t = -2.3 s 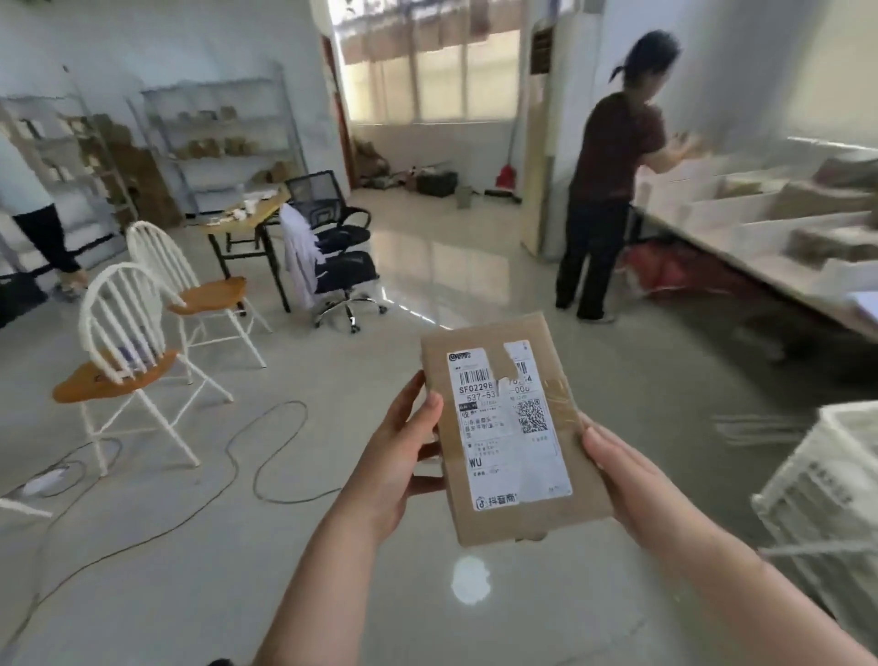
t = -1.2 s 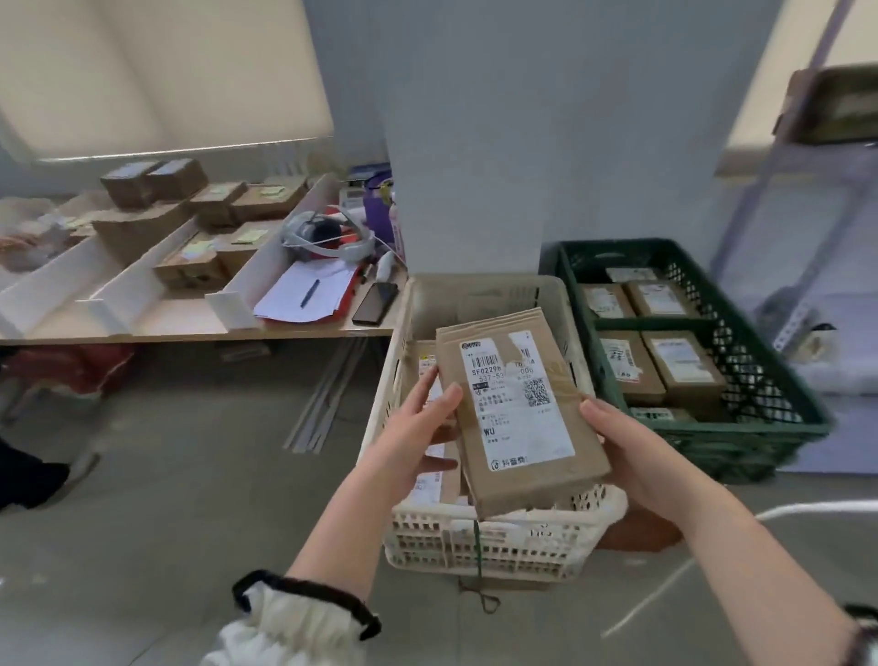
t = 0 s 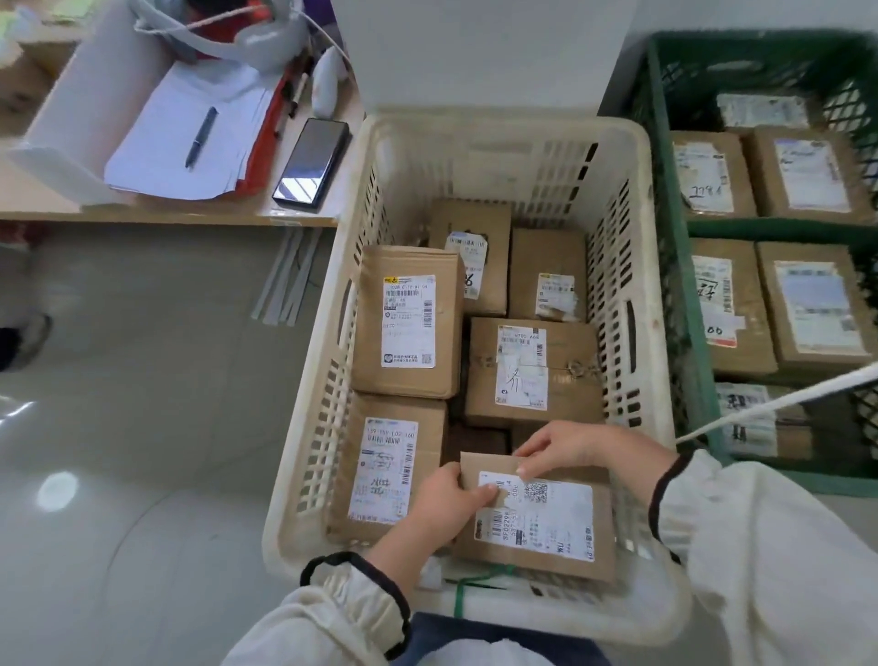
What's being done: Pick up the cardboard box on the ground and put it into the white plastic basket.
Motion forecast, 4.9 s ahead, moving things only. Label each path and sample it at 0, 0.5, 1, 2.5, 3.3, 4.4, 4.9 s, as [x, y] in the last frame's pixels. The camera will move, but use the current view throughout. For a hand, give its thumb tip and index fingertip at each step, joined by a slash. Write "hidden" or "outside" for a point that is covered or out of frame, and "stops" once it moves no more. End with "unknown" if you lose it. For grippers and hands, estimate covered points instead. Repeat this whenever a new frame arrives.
left hand: [494, 482]/[475, 473] [497, 477]/[471, 445] [466, 426]/[439, 383] unknown
right hand: [511, 477]/[505, 465] [489, 483]/[488, 452] [501, 456]/[502, 416] outside unknown

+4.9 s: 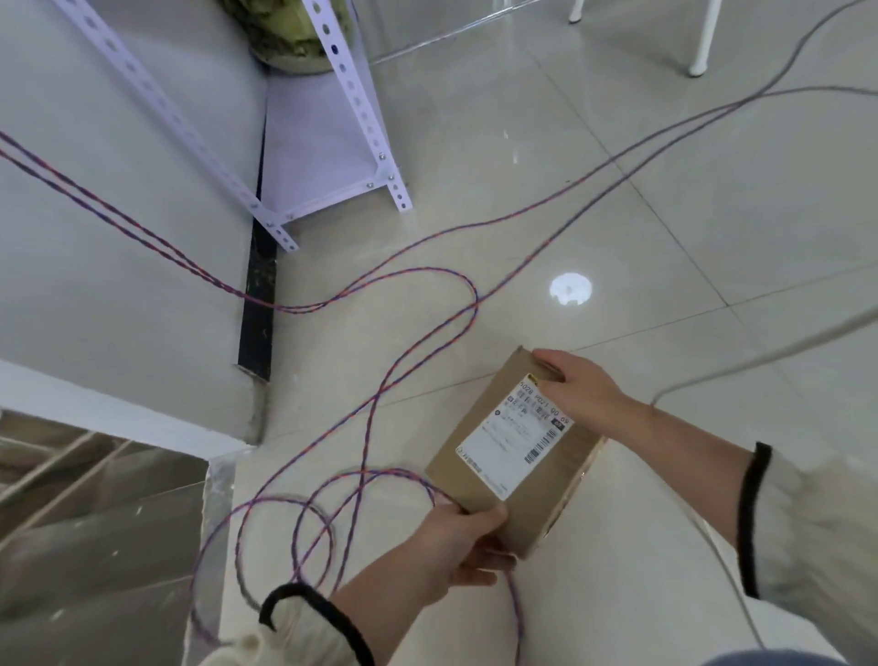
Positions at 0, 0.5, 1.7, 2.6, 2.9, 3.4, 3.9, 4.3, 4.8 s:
left hand: [510, 510]/[507, 521] [495, 431]/[482, 422] unknown
right hand: [541, 383]/[531, 350] [600, 387]/[607, 445] unknown

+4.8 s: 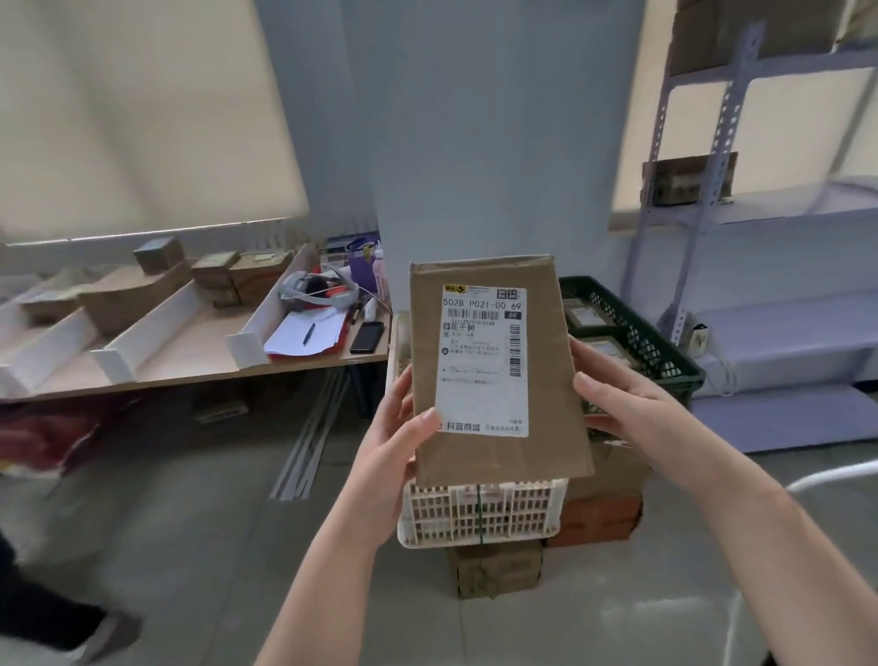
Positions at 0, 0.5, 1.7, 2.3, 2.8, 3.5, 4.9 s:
cardboard box with yellow-marked white label: [495, 371] [448, 305] [449, 318] [430, 347] stops
left hand: [441, 415]/[423, 367] [424, 320]/[418, 312] [462, 331]/[439, 332] [456, 350]/[438, 365] [455, 350]/[445, 366] [416, 407]/[411, 387] [462, 443]/[453, 416]
right hand: [573, 377]/[558, 328] [485, 308]/[483, 293] [473, 312]/[475, 311] [448, 335]/[452, 338] [453, 339]/[451, 338] [443, 393]/[442, 394] [497, 439]/[496, 419]

